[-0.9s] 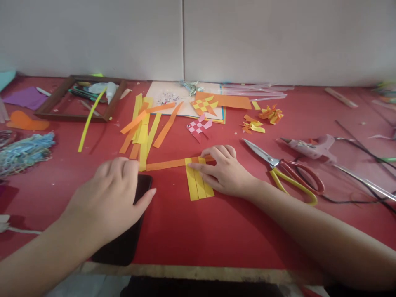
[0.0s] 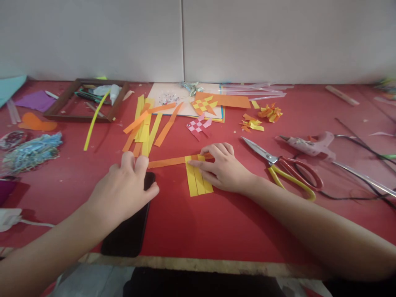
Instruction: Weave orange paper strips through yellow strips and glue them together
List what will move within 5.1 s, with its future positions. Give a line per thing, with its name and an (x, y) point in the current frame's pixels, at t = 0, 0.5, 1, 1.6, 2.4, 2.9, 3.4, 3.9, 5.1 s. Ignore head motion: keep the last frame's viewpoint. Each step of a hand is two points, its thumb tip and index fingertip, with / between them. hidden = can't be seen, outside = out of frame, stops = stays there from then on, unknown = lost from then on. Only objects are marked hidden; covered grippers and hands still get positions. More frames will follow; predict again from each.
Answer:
left hand: (150, 179)/(141, 169) (153, 179)/(142, 170) (165, 183)/(162, 165) (188, 173)/(192, 170) (191, 172)/(191, 174) (191, 175)/(195, 168) (193, 174)/(195, 165) stops
right hand: (202, 168)/(190, 164) (203, 167)/(191, 164) (202, 168)/(191, 163) (203, 170)/(199, 164) (200, 163)/(199, 163) (200, 159)/(202, 158) (210, 165)/(200, 163) (209, 164)/(197, 161) (205, 165)/(198, 161)

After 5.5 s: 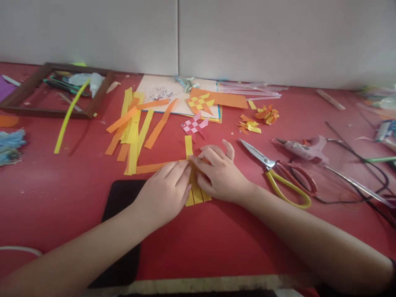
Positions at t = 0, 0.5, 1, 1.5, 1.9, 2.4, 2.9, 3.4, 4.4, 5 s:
orange paper strip: (160, 125) (160, 125) (160, 125) (160, 125) (160, 125) (156, 122) (170, 158) (173, 162) (171, 167) (168, 171)
left hand: (189, 182)/(194, 166) (145, 207)/(144, 176) (142, 195)/(143, 178) (132, 133)/(128, 134) (153, 123)/(148, 124) (153, 129)/(151, 131) (168, 165)/(164, 165) (167, 165)/(163, 169) (172, 180)/(173, 171) (174, 167)/(174, 166)
right hand: (200, 171)/(190, 160) (200, 170)/(190, 161) (200, 170)/(190, 161) (200, 170)/(190, 161) (200, 171)/(190, 160) (200, 171)/(189, 160) (200, 172)/(191, 160) (203, 169)/(194, 159) (205, 167)/(203, 158) (203, 161)/(205, 156)

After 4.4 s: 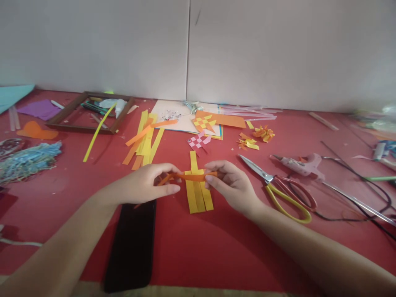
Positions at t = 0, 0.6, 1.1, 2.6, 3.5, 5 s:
left hand: (180, 187)/(180, 180) (181, 177)/(180, 176) (178, 177)/(177, 176) (175, 174)/(175, 168) (196, 197)/(196, 188) (211, 222)/(209, 195)
right hand: (207, 177)/(206, 170) (206, 173)/(208, 169) (207, 172)/(209, 166) (221, 171)/(221, 170) (221, 173)/(222, 173) (222, 174)/(223, 173)

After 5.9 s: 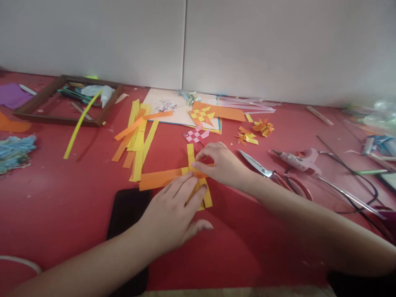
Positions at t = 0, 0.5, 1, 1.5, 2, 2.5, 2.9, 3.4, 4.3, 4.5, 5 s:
orange paper strip: (173, 177) (170, 176) (167, 177) (149, 183) (149, 183) (180, 179) hidden hidden (146, 184) stops
left hand: (212, 222)/(203, 187) (200, 201)/(192, 188) (202, 203)/(190, 193) (177, 194)/(184, 197) (176, 191)/(185, 191) (174, 175)/(176, 175) (186, 180)/(189, 176) (187, 181)/(189, 176) (189, 186)/(197, 177) (189, 187)/(196, 178) (190, 188)/(198, 184)
right hand: (194, 163)/(199, 164) (188, 160)/(195, 165) (204, 171)/(193, 168) (206, 187)/(194, 184) (210, 196)/(194, 186) (199, 185)/(195, 187) (199, 184)/(194, 187) (203, 178)/(196, 175) (207, 197)/(207, 189) (205, 193)/(206, 189) (205, 176)/(204, 176)

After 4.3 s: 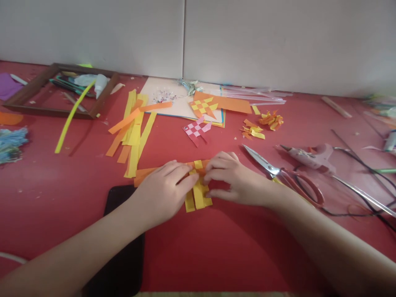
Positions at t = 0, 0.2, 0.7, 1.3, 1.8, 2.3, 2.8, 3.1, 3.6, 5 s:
left hand: (186, 184)/(196, 174) (187, 185)/(195, 175) (187, 186)/(197, 181) (187, 189)/(196, 184) (188, 189)/(198, 183) (185, 190)/(199, 177) stops
right hand: (206, 196)/(206, 187) (205, 191)/(206, 187) (204, 173)/(204, 173) (219, 180)/(212, 184) (214, 178)/(205, 178) (206, 171)/(205, 174) (205, 171)/(206, 174) (206, 170)/(207, 173) (205, 171)/(198, 168) (204, 194)/(197, 195)

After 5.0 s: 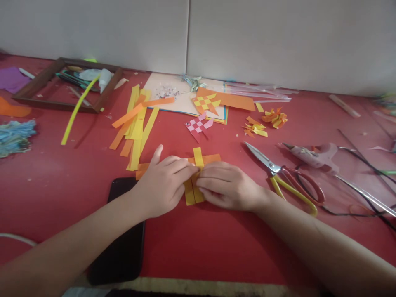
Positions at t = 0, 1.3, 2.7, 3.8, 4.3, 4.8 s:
left hand: (180, 180)/(196, 173) (182, 174)/(192, 158) (179, 166)/(191, 146) (179, 161)/(186, 143) (143, 145)/(124, 156) (133, 137)/(122, 148)
right hand: (204, 188)/(196, 189) (210, 177)/(201, 179) (201, 183)/(191, 183) (203, 181)/(192, 181) (215, 169)/(201, 172) (218, 164)/(205, 169)

